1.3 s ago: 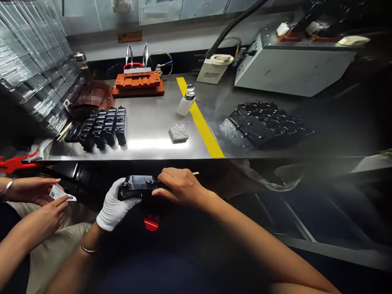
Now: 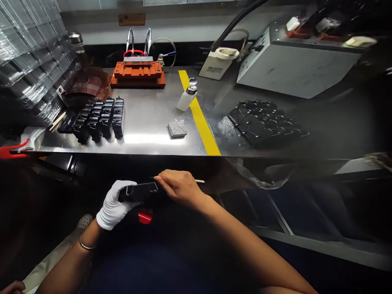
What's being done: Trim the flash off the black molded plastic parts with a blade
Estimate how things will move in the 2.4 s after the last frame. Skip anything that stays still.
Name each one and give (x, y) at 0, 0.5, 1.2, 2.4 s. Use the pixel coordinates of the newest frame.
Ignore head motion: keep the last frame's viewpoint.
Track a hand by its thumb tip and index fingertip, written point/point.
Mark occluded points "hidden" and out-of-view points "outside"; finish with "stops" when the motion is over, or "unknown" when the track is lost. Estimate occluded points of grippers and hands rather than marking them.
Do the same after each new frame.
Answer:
black molded plastic part: (140, 193) (142, 202) (129, 210) (132, 207)
thin trimming blade with pale handle: (178, 180) (162, 200) (156, 191) (164, 188)
left hand: (137, 202)/(134, 188) (134, 201)/(134, 190) (126, 202)/(135, 194) (132, 200)/(139, 192)
right hand: (156, 181)/(162, 190) (159, 195)/(175, 201) (142, 214)/(153, 203) (148, 210)/(158, 199)

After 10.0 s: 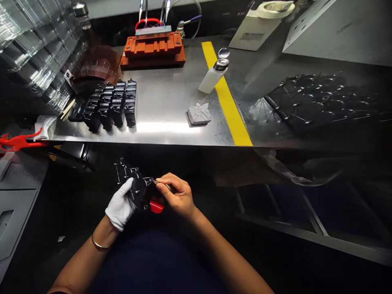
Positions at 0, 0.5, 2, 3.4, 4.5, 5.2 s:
black molded plastic part: (136, 185) (137, 187) (148, 198) (139, 181) (145, 190) (134, 175)
thin trimming blade with pale handle: (162, 184) (174, 200) (189, 178) (177, 190) (185, 169) (159, 173)
left hand: (132, 180)/(140, 179) (139, 197)/(143, 180) (140, 185)/(150, 182) (141, 190)/(147, 177) (139, 181)/(145, 174) (131, 178)/(136, 164)
right hand: (157, 184)/(154, 184) (161, 232)/(170, 218) (176, 191)/(168, 168) (159, 214)/(166, 201) (161, 180)/(170, 183) (157, 171)/(153, 178)

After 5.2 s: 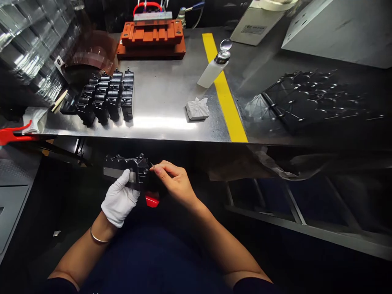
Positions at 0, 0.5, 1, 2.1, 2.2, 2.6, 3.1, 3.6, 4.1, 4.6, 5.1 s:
black molded plastic part: (131, 171) (138, 176) (136, 175) (135, 180) (132, 179) (114, 173) (114, 172) (123, 176) (120, 173) (136, 178) (136, 177)
thin trimming blade with pale handle: (157, 169) (160, 174) (164, 179) (171, 163) (171, 168) (159, 187) (160, 187) (181, 172) (180, 185) (190, 185) (188, 181)
left hand: (128, 174)/(133, 159) (130, 173)/(136, 163) (133, 176)/(140, 166) (137, 184)/(140, 169) (136, 185)/(136, 168) (133, 183)/(121, 161) (136, 183)/(127, 162) (138, 178)/(137, 175) (139, 177)/(140, 177) (145, 182)/(149, 178) (145, 180)/(148, 174)
right hand: (155, 167)/(150, 174) (161, 173)/(154, 177) (162, 181)/(153, 180) (166, 162)/(159, 167) (169, 164)/(162, 169) (156, 185)/(151, 193) (157, 185)/(154, 196) (169, 169)/(170, 163) (158, 179)/(158, 183) (165, 197)/(171, 200) (162, 194)/(171, 198)

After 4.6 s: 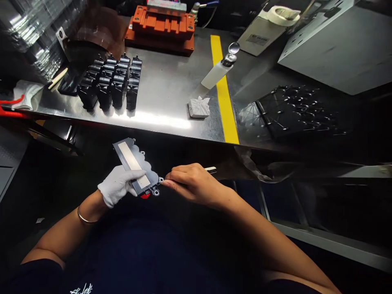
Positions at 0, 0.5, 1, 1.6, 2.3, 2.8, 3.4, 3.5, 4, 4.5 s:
black molded plastic part: (136, 166) (136, 165) (145, 175) (142, 184) (145, 189) (144, 186) (144, 188) (145, 190) (144, 187) (148, 190)
thin trimming blade with pale handle: (189, 175) (187, 172) (179, 181) (170, 167) (169, 182) (168, 176) (164, 183) (165, 185) (165, 181) (172, 184)
left hand: (146, 170)/(148, 167) (146, 168)/(147, 163) (146, 163)/(149, 169) (146, 165)/(138, 176) (149, 170)/(140, 180) (144, 168)/(136, 177) (146, 168)/(137, 178) (148, 171)/(138, 181) (147, 165)/(137, 176) (151, 169)/(140, 177)
right hand: (164, 185)/(169, 189) (162, 182)/(169, 187) (158, 194)/(150, 177) (163, 165)/(155, 166) (162, 183)/(152, 174) (166, 173)/(162, 181) (161, 179)/(161, 191) (161, 186)/(165, 198) (164, 181)/(164, 190) (166, 203)/(171, 197)

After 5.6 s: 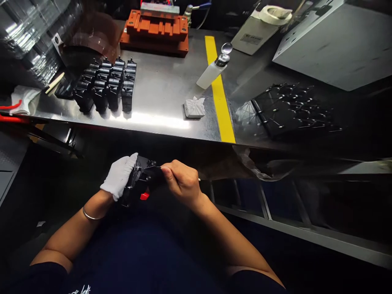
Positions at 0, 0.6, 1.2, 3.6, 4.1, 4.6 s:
black molded plastic part: (138, 179) (140, 179) (141, 177) hidden (132, 168) (165, 103)
thin trimming blade with pale handle: (174, 171) (177, 172) (173, 175) (163, 175) (197, 115) (182, 117)
folded gray-white wiping cloth: (194, 109) (194, 109) (194, 109) (133, 183) (190, 113) (195, 106)
left hand: (137, 153)/(138, 165) (139, 154)/(140, 168) (137, 153)/(131, 170) unknown
right hand: (165, 169)/(160, 174) (161, 166)/(159, 170) (160, 173)/(159, 182) (135, 187)/(126, 170) (183, 117)/(193, 103) (167, 119)/(174, 107)

